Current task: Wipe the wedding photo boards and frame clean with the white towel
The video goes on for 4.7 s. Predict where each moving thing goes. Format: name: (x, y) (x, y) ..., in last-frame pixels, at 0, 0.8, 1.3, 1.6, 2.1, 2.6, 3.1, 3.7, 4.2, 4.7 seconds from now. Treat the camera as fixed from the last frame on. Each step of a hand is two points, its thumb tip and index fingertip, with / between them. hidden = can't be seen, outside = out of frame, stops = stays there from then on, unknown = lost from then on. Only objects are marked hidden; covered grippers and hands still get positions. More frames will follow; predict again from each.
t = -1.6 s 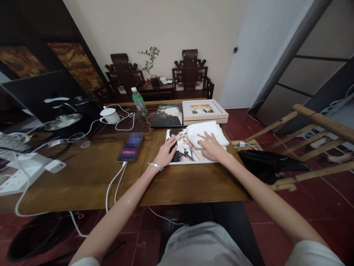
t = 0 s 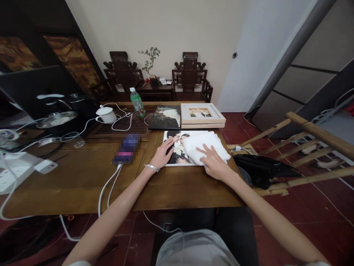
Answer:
folded white towel: (205, 148) (208, 152) (206, 151) (205, 148) (206, 156) (208, 158) (202, 140) (196, 156) (190, 143) (197, 147)
left hand: (174, 148)/(176, 141) (175, 148)/(177, 140) (174, 148)/(176, 140) (175, 148)/(177, 140) (174, 148)/(176, 140) (174, 148)/(177, 140) (174, 148)/(177, 140) (172, 147)/(177, 139) (169, 142)/(172, 134) (175, 148)/(177, 138)
right hand: (210, 165)/(200, 164) (212, 171)/(203, 172) (213, 169)/(204, 169) (210, 166)/(200, 166) (213, 175)/(204, 177) (213, 178)/(203, 179) (202, 151)/(196, 150) (195, 174)/(185, 170) (186, 159)/(178, 155) (199, 161)/(190, 159)

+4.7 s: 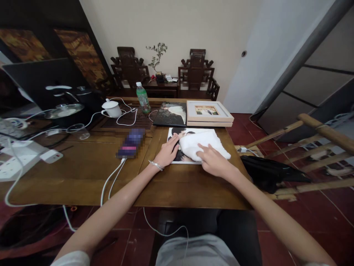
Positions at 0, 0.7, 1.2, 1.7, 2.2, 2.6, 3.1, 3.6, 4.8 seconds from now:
folded white towel: (203, 146) (200, 132) (218, 162) (212, 132) (217, 160) (213, 136) (217, 157) (215, 141) (210, 133)
right hand: (205, 160)/(195, 158) (199, 135)/(193, 136) (223, 182)/(214, 182) (213, 141)/(207, 140) (224, 182)/(212, 181) (214, 148)/(206, 146) (222, 178)/(211, 177) (216, 154)/(208, 150) (210, 143)/(202, 141)

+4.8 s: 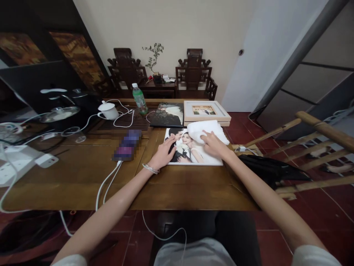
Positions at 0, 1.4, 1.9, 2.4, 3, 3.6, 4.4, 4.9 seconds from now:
folded white towel: (207, 133) (200, 137) (210, 143) (187, 152) (183, 131) (218, 148) (212, 143) (214, 144)
left hand: (177, 147)/(179, 140) (177, 147)/(179, 140) (176, 147)/(180, 139) (168, 138)/(172, 132) (176, 147)/(180, 140) stops
right hand: (207, 143)/(199, 141) (196, 151)/(187, 146) (210, 157)/(202, 154) (191, 172)/(180, 173) (182, 137)/(175, 137) (220, 166)/(212, 166) (214, 158)/(205, 155) (215, 157)/(208, 155)

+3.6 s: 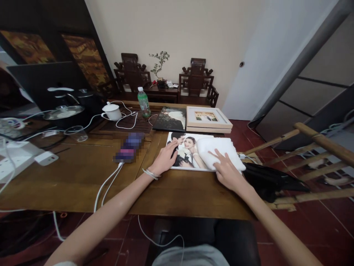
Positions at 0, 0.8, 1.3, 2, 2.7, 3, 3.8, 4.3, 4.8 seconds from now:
folded white towel: (219, 154) (214, 149) (216, 150) (218, 167) (211, 147) (215, 164) (206, 161) (199, 140) (203, 160)
right hand: (221, 172)/(213, 172) (215, 164)/(206, 161) (216, 163)/(209, 160) (222, 190)/(212, 189) (212, 162)/(205, 159) (218, 186)/(207, 184) (205, 181)/(195, 178) (195, 148)/(189, 146) (201, 179)/(191, 174)

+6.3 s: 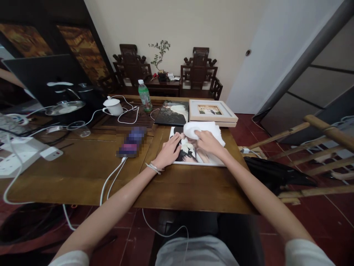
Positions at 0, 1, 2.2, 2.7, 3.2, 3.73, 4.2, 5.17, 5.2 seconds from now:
folded white towel: (203, 133) (222, 159) (216, 133) (219, 140) (221, 162) (215, 138) (211, 160) stops
right hand: (199, 139)/(194, 139) (225, 180)/(215, 178) (218, 143)/(212, 143) (222, 153)/(215, 152) (227, 183)/(217, 183) (215, 150)/(207, 147) (212, 180)/(199, 176) stops

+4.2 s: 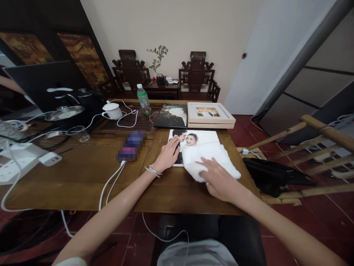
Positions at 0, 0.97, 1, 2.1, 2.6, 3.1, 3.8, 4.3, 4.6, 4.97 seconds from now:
folded white towel: (210, 162) (207, 163) (207, 160) (205, 153) (188, 130) (214, 137) (194, 148) (260, 127) (243, 147) (283, 147)
white wedding photo board with yellow stand: (196, 148) (196, 148) (196, 148) (196, 148) (196, 148) (196, 148) (199, 147) (222, 122) (209, 140) (199, 149)
left hand: (180, 148)/(182, 139) (179, 147)/(182, 138) (179, 147)/(182, 138) (181, 146)/(181, 137) (180, 148)/(182, 139) (181, 147)/(183, 138) (155, 135)/(157, 128) (184, 146)/(188, 144) (175, 138)/(177, 137) (174, 139)/(176, 139)
right hand: (211, 182)/(198, 178) (209, 183)/(196, 179) (209, 181)/(196, 178) (207, 168)/(197, 166) (188, 137)/(182, 137) (215, 148)/(208, 147) (182, 162)/(182, 170) (229, 143)/(246, 136) (238, 147)/(248, 139) (263, 154)/(286, 153)

